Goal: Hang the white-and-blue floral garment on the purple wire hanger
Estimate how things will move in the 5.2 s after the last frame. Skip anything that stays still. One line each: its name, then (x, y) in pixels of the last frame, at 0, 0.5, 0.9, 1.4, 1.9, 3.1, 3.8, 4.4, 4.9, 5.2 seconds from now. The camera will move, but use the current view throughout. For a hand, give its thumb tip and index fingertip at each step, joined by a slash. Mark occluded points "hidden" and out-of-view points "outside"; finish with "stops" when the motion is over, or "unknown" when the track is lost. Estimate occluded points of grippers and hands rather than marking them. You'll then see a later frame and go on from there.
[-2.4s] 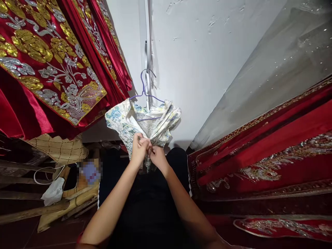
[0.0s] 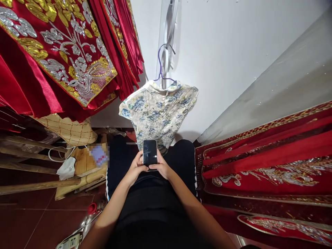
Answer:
left hand: (149, 170)/(148, 151) (145, 168)/(147, 151) (146, 164)/(146, 152) (146, 160)/(145, 153) (146, 160)/(144, 154) (145, 160)/(143, 155) stops
right hand: (150, 167)/(151, 148) (149, 169)/(149, 149) (152, 156)/(149, 150) (148, 162)/(148, 150) stops

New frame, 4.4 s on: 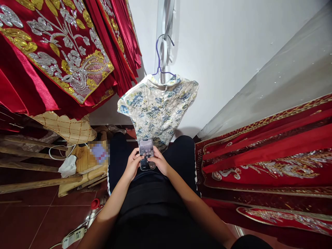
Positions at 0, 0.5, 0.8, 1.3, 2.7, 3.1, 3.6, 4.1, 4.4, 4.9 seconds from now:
right hand: (148, 159)/(147, 148) (147, 156)/(147, 148) (149, 158)/(147, 148) (149, 155)/(148, 149) (149, 169)/(146, 149) (148, 165)/(146, 148) (149, 158)/(148, 149) (150, 154)/(148, 148) (149, 155)/(148, 149) (149, 157)/(148, 150)

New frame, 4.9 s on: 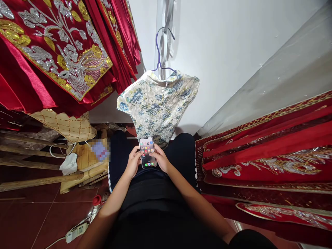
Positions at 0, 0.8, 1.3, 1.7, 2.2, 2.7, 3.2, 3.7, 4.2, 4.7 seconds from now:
right hand: (149, 155)/(148, 148) (150, 154)/(149, 146) (150, 155)/(148, 146) (150, 156)/(148, 146) (149, 156)/(148, 147) (149, 162)/(147, 147) (148, 160)/(146, 148) (150, 155)/(148, 146) (150, 154)/(148, 146) (150, 157)/(148, 146)

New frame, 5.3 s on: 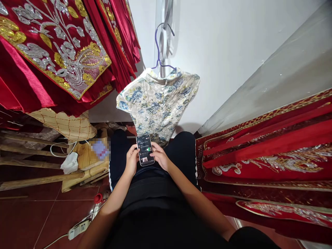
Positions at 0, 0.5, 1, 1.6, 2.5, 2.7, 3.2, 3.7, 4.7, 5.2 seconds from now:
left hand: (141, 150)/(141, 148) (141, 150)/(141, 148) (141, 150)/(141, 148) (143, 149)/(141, 148) (140, 149)/(141, 148) (141, 149)/(141, 148) (144, 151)/(142, 147) (148, 154)/(144, 142) (148, 155)/(142, 142) (153, 158)/(142, 140)
right hand: (151, 156)/(148, 144) (151, 156)/(148, 144) (153, 157)/(148, 144) (152, 157)/(148, 144) (151, 158)/(148, 144) (150, 154)/(148, 144) (150, 151)/(148, 144) (153, 148)/(151, 144) stops

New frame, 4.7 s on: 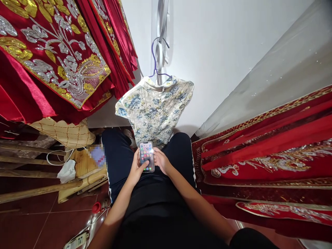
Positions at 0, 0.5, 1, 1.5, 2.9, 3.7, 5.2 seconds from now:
smartphone: (147, 157) (146, 156) (121, 160) hidden (148, 162) (140, 158) (149, 155)
left hand: (148, 160)/(141, 147) (153, 163)/(141, 145) (123, 161)/(123, 151) unknown
right hand: (153, 151)/(149, 151) (153, 154)/(149, 151) (149, 158)/(143, 154) (151, 157)/(145, 156) (151, 155)/(146, 152) (146, 159)/(140, 155) (154, 155)/(148, 148)

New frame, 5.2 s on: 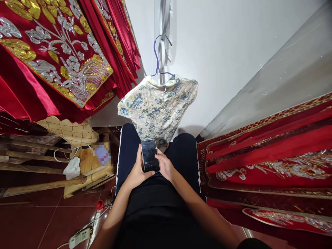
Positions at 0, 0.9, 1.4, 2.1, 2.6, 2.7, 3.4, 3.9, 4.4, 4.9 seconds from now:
smartphone: (150, 156) (150, 156) (150, 155) (150, 156) (151, 155) (151, 155) (152, 158) (153, 162) stops
left hand: (156, 172)/(140, 145) (146, 157)/(142, 145) (147, 158)/(144, 147) (144, 153)/(145, 151) (144, 157)/(143, 149) (143, 158)/(143, 151) (146, 160)/(141, 148) (148, 161)/(149, 152) (147, 160)/(148, 152) (144, 158)/(146, 151)
right hand: (155, 156)/(150, 148) (155, 157)/(150, 148) (153, 161)/(151, 148) (152, 161)/(150, 150) (153, 160)/(152, 148) (153, 158)/(152, 148) (158, 150)/(152, 149) (160, 147)/(153, 150) (158, 151)/(153, 151) (155, 155)/(151, 151)

